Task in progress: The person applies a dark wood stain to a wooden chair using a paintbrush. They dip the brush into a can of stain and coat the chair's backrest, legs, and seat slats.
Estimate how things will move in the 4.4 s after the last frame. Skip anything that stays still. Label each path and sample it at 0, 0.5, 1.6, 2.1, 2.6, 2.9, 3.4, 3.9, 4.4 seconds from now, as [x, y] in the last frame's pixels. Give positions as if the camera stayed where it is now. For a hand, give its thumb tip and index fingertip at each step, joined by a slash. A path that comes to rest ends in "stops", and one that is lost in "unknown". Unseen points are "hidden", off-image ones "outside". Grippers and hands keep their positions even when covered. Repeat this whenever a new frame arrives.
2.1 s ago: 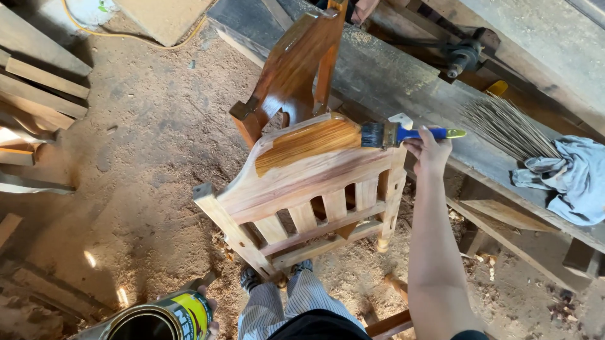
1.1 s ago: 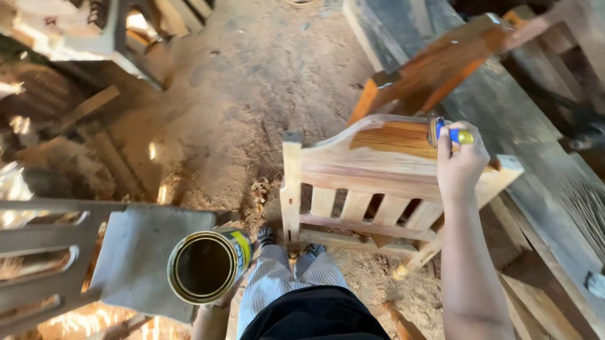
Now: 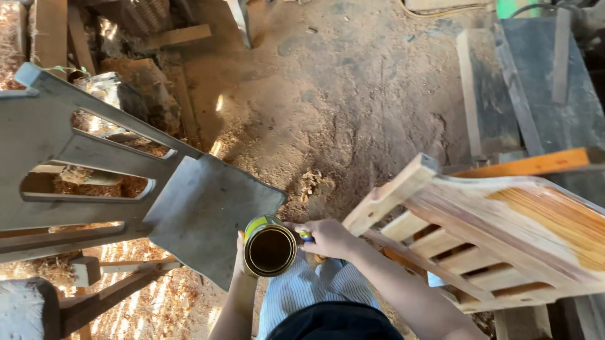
blue-handled paintbrush: [302, 235] [255, 211] [315, 213] [381, 249] [428, 310] [480, 334] outside outside outside
open can of wood stain: [269, 246] [228, 202] [253, 186] [253, 186] [253, 186] hidden hidden hidden hidden
pale slatted wooden chair frame: [477, 236] [477, 236] [477, 236] [477, 236] [477, 236] [500, 260] [510, 319] outside outside
left hand: [236, 228]/[275, 225] [215, 204]/[241, 204] unknown
right hand: [302, 245]/[292, 225] [260, 217]/[255, 205] [310, 207]/[310, 195] [384, 246]/[387, 246] [453, 321]/[450, 322] outside outside outside/[478, 338] outside

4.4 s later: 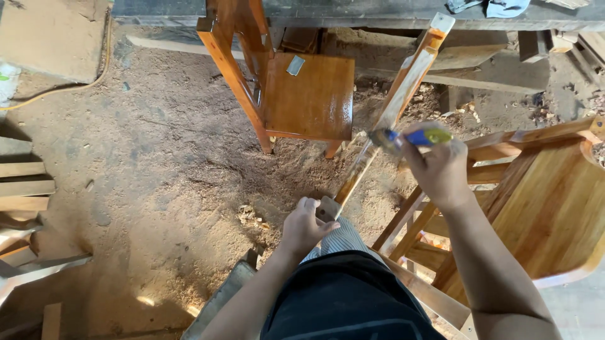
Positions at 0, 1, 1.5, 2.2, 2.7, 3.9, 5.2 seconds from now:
blue-handled paintbrush: [403, 139] [441, 129] [382, 183] [479, 51] [457, 103] [471, 23] [395, 186]
pale slatted wooden chair frame: [389, 115] [400, 122] [400, 121] [393, 128] [392, 127] [374, 139] [385, 116]
left hand: [338, 226]/[318, 207] [343, 218]/[327, 198] [343, 213]/[327, 191] [346, 215]/[327, 193] [346, 212]/[327, 188] [329, 220]/[309, 198] [340, 204]/[320, 183]
right hand: [402, 139]/[403, 136] [439, 130]/[444, 125] [379, 183]/[382, 180] [484, 53]/[483, 55] [464, 95]/[465, 92] [470, 25]/[475, 21] [390, 196]/[400, 189]

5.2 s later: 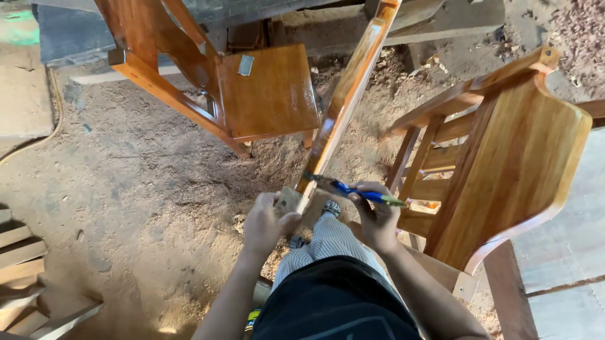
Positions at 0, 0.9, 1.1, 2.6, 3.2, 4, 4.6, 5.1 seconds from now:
blue-handled paintbrush: [348, 190] [337, 201] [338, 200] [330, 205] [334, 199] [352, 140] [334, 198] [360, 115]
pale slatted wooden chair frame: [345, 99] [340, 107] [338, 110] [337, 116] [336, 115] [335, 110] [334, 104] [329, 106]
left hand: [301, 216]/[278, 198] [288, 222]/[264, 201] [287, 223]/[263, 202] [284, 218]/[261, 198] [284, 216]/[263, 195] [280, 216]/[258, 201] [283, 213]/[260, 196] [279, 214]/[259, 201]
right hand: [345, 201]/[353, 193] [347, 203]/[353, 200] [346, 204]/[351, 200] [335, 207]/[339, 204] [342, 203]/[348, 199] [361, 149]/[364, 151] [345, 201]/[350, 197] [373, 120]/[377, 121]

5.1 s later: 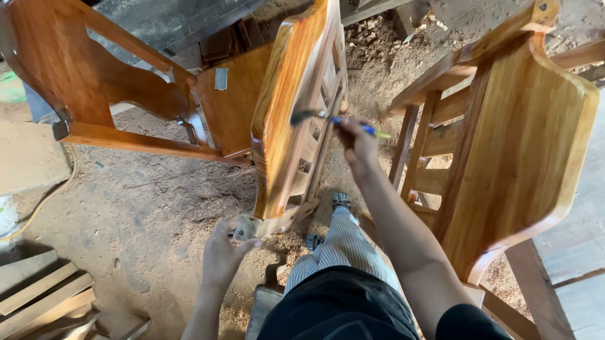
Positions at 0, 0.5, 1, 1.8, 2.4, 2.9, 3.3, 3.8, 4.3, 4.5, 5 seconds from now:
blue-handled paintbrush: [335, 120] [308, 182] [308, 188] [300, 203] [311, 179] [317, 171] [339, 82] [298, 146] [316, 53] [338, 22] [335, 28]
pale slatted wooden chair frame: [299, 118] [293, 113] [295, 111] [289, 114] [291, 114] [291, 104] [287, 107] [277, 104] [275, 113] [269, 116] [264, 113]
left hand: [261, 243]/[242, 231] [256, 241]/[234, 229] [255, 237]/[235, 223] [247, 234]/[229, 224] [247, 231]/[228, 219] [250, 228]/[232, 220] [242, 233]/[223, 223] [234, 231]/[211, 219] [227, 238]/[204, 224] [225, 239]/[199, 227] [219, 235]/[199, 223]
right hand: [350, 123]/[354, 124] [318, 182]/[322, 181] [319, 182]/[319, 184] [311, 201]/[313, 200] [320, 174]/[320, 175] [326, 165]/[325, 166] [352, 80]/[351, 84] [308, 137]/[311, 141] [327, 45]/[328, 49] [343, 22]/[343, 26] [350, 26]/[353, 32]

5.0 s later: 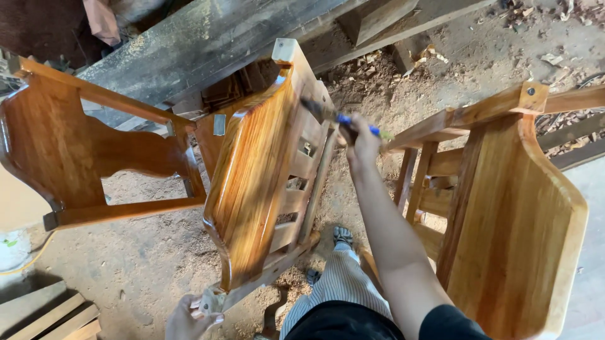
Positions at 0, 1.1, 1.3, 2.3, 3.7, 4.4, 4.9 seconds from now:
blue-handled paintbrush: [339, 118] [330, 109] [352, 105] [356, 146] [308, 142] [283, 220] [308, 118]
right hand: [355, 117]/[357, 122] [343, 104]/[347, 108] [360, 104]/[360, 106] [346, 173]/[349, 145] [317, 150]/[318, 150] [291, 216]/[295, 212] [308, 133]/[315, 137]

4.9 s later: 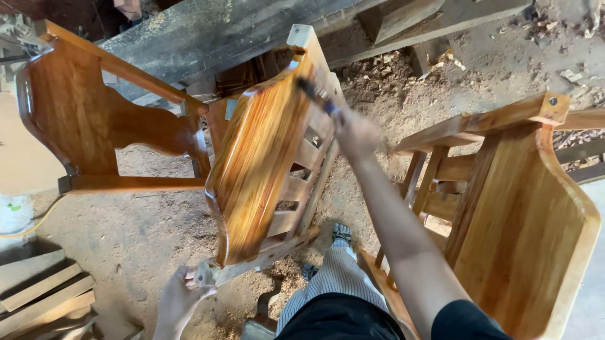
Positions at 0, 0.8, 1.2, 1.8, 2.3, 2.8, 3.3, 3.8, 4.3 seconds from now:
blue-handled paintbrush: [327, 104] [288, 196] [332, 93] [340, 99] [293, 175] [324, 103] [297, 164] [264, 244] [294, 170]
left hand: [217, 287]/[198, 271] [208, 288]/[192, 271] [209, 289]/[191, 273] [207, 288]/[189, 271] [204, 285]/[186, 269] [208, 289]/[189, 272] [206, 287]/[191, 270] stops
right hand: [326, 119]/[332, 124] [300, 197]/[308, 197] [339, 100]/[346, 112] [338, 109]/[350, 121] [302, 175]/[310, 178] [334, 109]/[334, 117] [303, 168]/[306, 174] [270, 248]/[279, 249] [300, 173]/[304, 180]

